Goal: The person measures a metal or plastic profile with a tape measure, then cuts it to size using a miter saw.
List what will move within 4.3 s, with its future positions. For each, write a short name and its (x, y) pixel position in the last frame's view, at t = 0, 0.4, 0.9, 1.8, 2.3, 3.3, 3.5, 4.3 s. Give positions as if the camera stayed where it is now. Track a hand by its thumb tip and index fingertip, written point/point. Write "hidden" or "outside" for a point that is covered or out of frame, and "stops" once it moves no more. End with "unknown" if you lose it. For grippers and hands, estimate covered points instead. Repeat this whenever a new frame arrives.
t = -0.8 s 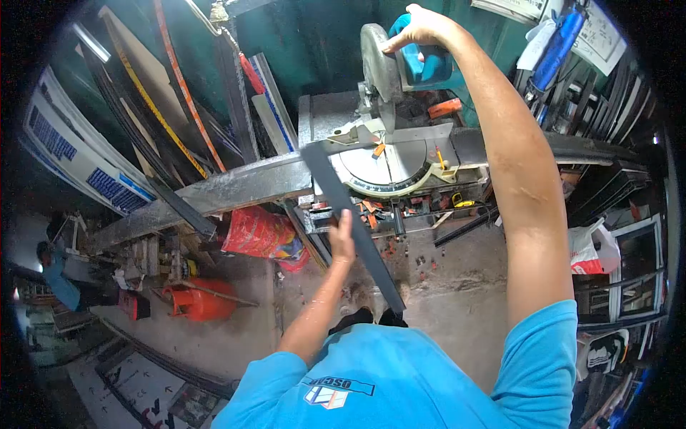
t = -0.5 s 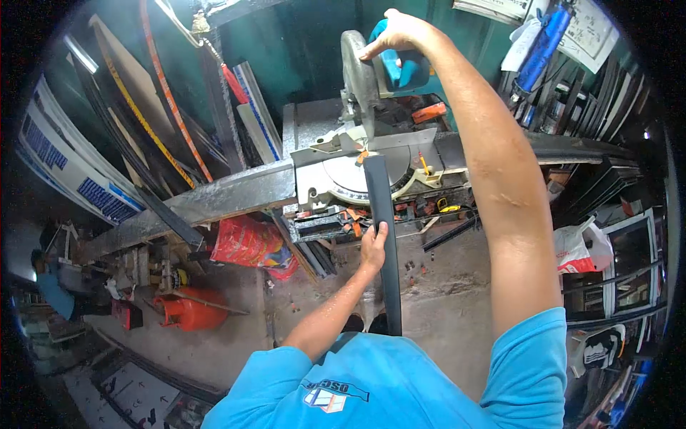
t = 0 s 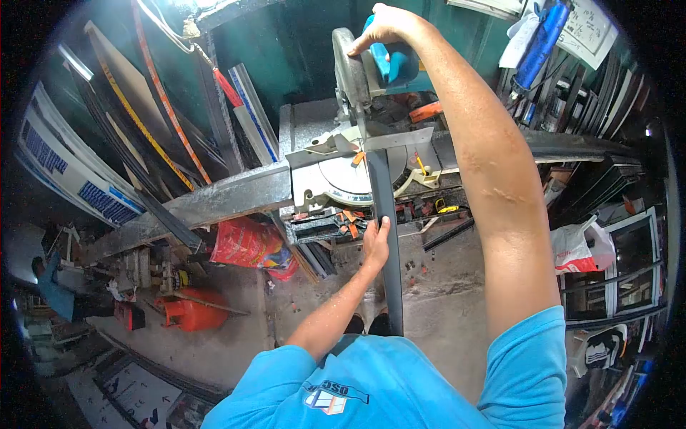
miter saw head with teal handle: (370, 65) (370, 72) (370, 67) (371, 73) (371, 77) (375, 90) stops
right hand: (355, 56)/(379, 25) (357, 60)/(382, 24) (354, 54)/(381, 25) (359, 61)/(382, 34) (356, 68)/(388, 28) (360, 84)/(388, 43) stops

